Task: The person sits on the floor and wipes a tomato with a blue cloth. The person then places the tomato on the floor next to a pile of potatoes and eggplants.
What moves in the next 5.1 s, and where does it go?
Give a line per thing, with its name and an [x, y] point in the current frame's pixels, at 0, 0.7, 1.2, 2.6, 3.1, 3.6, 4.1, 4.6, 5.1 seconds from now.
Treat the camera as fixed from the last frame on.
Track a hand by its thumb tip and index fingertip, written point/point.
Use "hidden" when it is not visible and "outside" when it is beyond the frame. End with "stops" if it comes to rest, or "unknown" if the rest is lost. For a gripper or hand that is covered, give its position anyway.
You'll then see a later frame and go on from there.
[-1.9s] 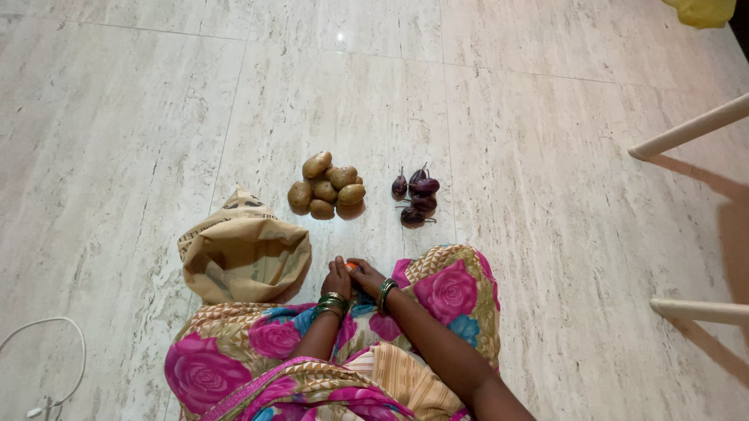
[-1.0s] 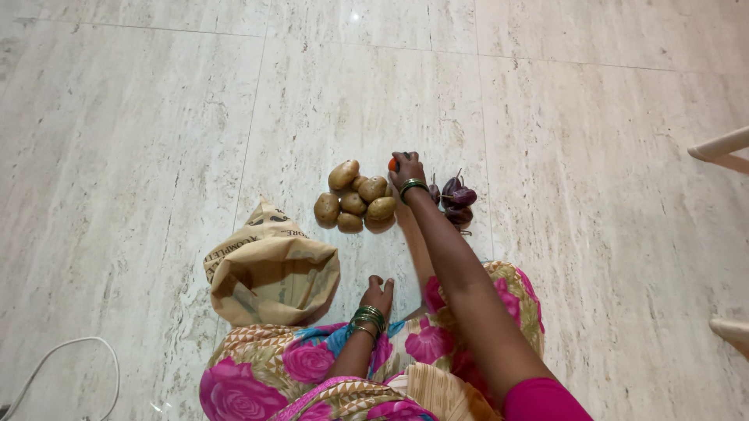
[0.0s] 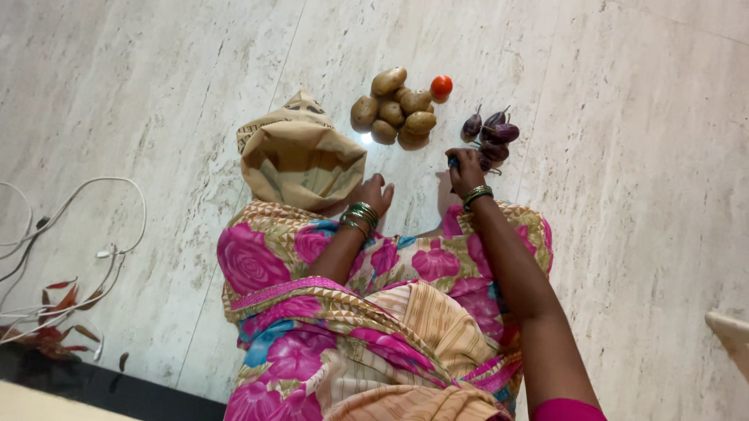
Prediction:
red tomato: hidden hidden hidden [391, 218] [381, 210] [372, 204] [396, 217] [397, 221] [369, 208]
blue checked cloth: [453, 161] [441, 189] [438, 190] hidden hidden [387, 206] [403, 212] [392, 209] [381, 205]
left hand: [392, 186]/[381, 184] [325, 151]/[312, 139] [348, 164]/[337, 148] [392, 195]/[403, 198] [398, 208]/[391, 208] [365, 189]/[376, 197] [393, 200]/[393, 204] [396, 209]/[391, 214] [367, 193]/[373, 197]
right hand: [454, 166]/[448, 153] [439, 191]/[434, 179] [436, 193]/[430, 180] [397, 206]/[392, 194] [385, 236]/[388, 210] [378, 234]/[387, 203] [392, 239]/[396, 211] [396, 244]/[393, 221] [379, 239]/[383, 204]

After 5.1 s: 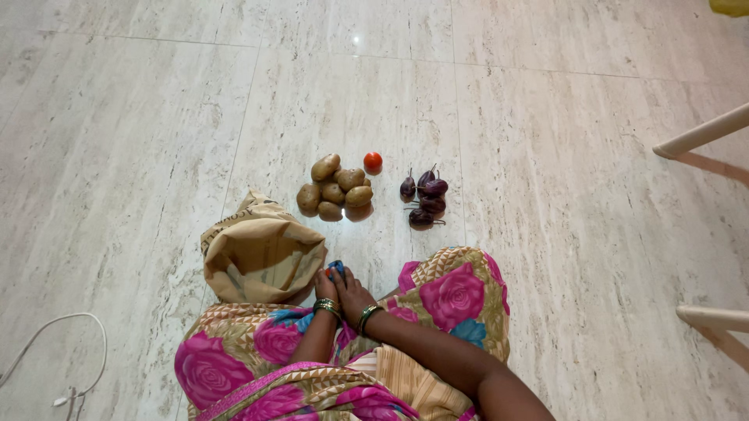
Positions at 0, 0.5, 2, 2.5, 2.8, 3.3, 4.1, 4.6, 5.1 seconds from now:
red tomato: [329, 275] [343, 274] [364, 283] [363, 280] [362, 278] hidden hidden [346, 281] [371, 273]
blue checked cloth: [336, 268] [352, 265] [360, 270] [333, 261] [356, 266] [341, 262] [353, 266] [350, 271] [366, 261]
left hand: [323, 260]/[331, 263] [336, 262]/[340, 264] [361, 270]/[360, 273] [325, 258]/[328, 256] [356, 266]/[352, 269] [335, 261]/[336, 266] [345, 265]/[345, 267] [340, 263]/[339, 273] [363, 264]/[356, 261]
right hand: [341, 302]/[338, 267] [349, 290]/[353, 262] [365, 307]/[359, 277] [341, 295]/[332, 262] [362, 299]/[357, 271] [343, 295]/[340, 263] [350, 294]/[351, 266] [349, 290]/[351, 268] [370, 295]/[362, 272]

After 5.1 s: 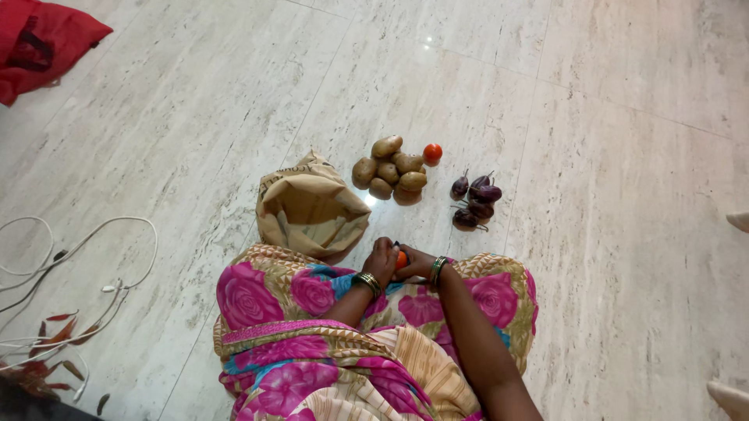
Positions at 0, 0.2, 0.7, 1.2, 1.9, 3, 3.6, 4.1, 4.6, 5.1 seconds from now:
red tomato: [400, 258] [397, 261] [389, 267] [377, 261] [382, 272] hidden hidden [375, 258] [383, 276] [387, 277]
blue checked cloth: [398, 246] [391, 247] [391, 249] [415, 234] [401, 252] [410, 267] [376, 262] [412, 246] [413, 246] [410, 254]
left hand: [395, 248]/[389, 244] [389, 253]/[383, 251] [386, 250]/[388, 257] [360, 244]/[379, 245] [384, 254]/[384, 257] [393, 261]/[391, 249] [395, 259]/[396, 256] [372, 238]/[377, 238] [388, 253]/[386, 240] [399, 257]/[401, 247]
right hand: [395, 279]/[391, 255] [384, 268]/[392, 242] [383, 277]/[392, 249] [419, 231]/[411, 216] [411, 241]/[414, 238] [413, 244]/[407, 241] [406, 249]/[402, 241] [434, 232]/[432, 228] [432, 239]/[432, 232] [423, 239]/[427, 231]

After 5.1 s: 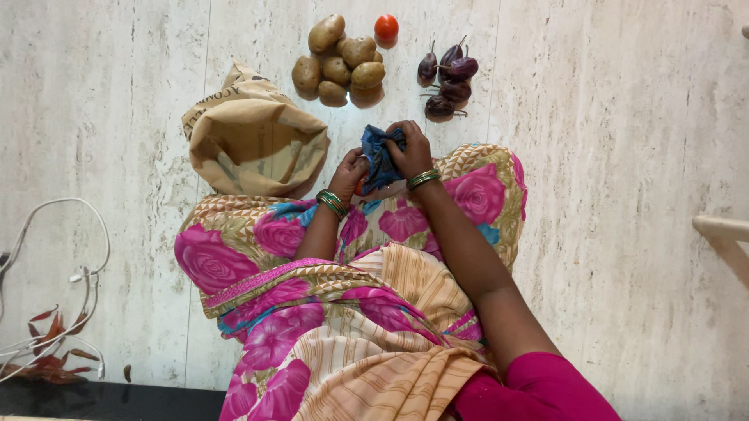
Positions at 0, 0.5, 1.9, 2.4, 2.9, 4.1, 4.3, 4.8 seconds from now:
red tomato: [359, 186] [356, 170] [361, 178] hidden hidden hidden [366, 153] [364, 156]
blue checked cloth: [379, 158] [376, 158] [375, 149] hidden hidden [363, 145] [377, 153] [359, 144]
left hand: [368, 161]/[369, 149] [373, 163]/[366, 151] [365, 155]/[367, 151] [337, 137]/[351, 143] [362, 158]/[357, 155] [349, 142]/[354, 148] [364, 151]/[357, 153] [352, 150]/[353, 144]
right hand: [389, 140]/[392, 129] [376, 147]/[373, 140] [392, 133]/[377, 125] [349, 168]/[340, 145] [360, 191]/[354, 157] [361, 173]/[357, 139] [370, 171]/[366, 138] [359, 183]/[355, 142]

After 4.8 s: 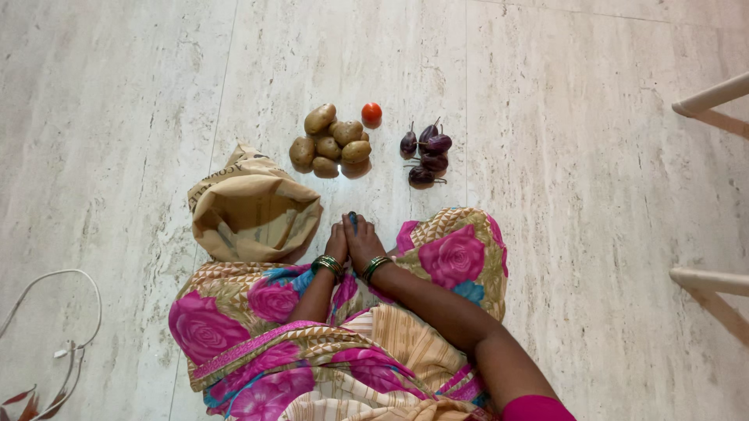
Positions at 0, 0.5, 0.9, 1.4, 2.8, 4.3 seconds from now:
red tomato: [357, 229] [356, 231] [347, 229] [336, 226] [354, 231] [357, 228]
blue checked cloth: [352, 218] [365, 229] [344, 219] [384, 198] [363, 227] [363, 221]
left hand: [347, 223]/[347, 219] [351, 224]/[351, 220] [338, 214]/[338, 217] [318, 211]/[333, 211] [350, 222]/[350, 216] [350, 217]/[350, 219]
right hand: [353, 253]/[348, 215] [357, 248]/[356, 216] [343, 251]/[342, 213] [389, 202]/[379, 178] [350, 254]/[344, 239] [355, 249]/[357, 219]

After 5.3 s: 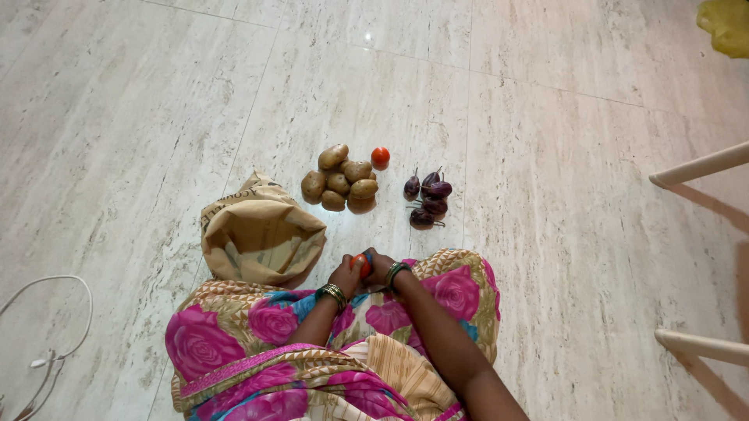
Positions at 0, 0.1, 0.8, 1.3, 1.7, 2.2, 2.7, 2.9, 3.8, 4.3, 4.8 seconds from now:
red tomato: [362, 265] [359, 265] [348, 261] [364, 269] [361, 267] [358, 266] [354, 264] [350, 253] [347, 258] [345, 260] hidden
blue checked cloth: [369, 258] [356, 256] [353, 260] [369, 262] [345, 250] [356, 253] [361, 257] [367, 256] [362, 257] [357, 250] [358, 252]
left hand: [360, 257]/[354, 261] [350, 249]/[347, 254] [344, 248]/[341, 257] [361, 260]/[355, 265] [337, 246]/[338, 248] [351, 249]/[347, 255] [355, 254]/[357, 251] [341, 247]/[348, 246] [355, 250]/[354, 266] [353, 252]/[341, 259] [347, 246]/[347, 246]
right hand: [360, 282]/[365, 256] [352, 275]/[360, 250] [349, 281]/[357, 253] [361, 287]/[362, 257] [342, 280]/[344, 249] [352, 280]/[356, 247] [352, 282]/[355, 251] [358, 270]/[358, 250] [364, 253]/[365, 240] [349, 280]/[349, 245] [347, 277]/[349, 249]

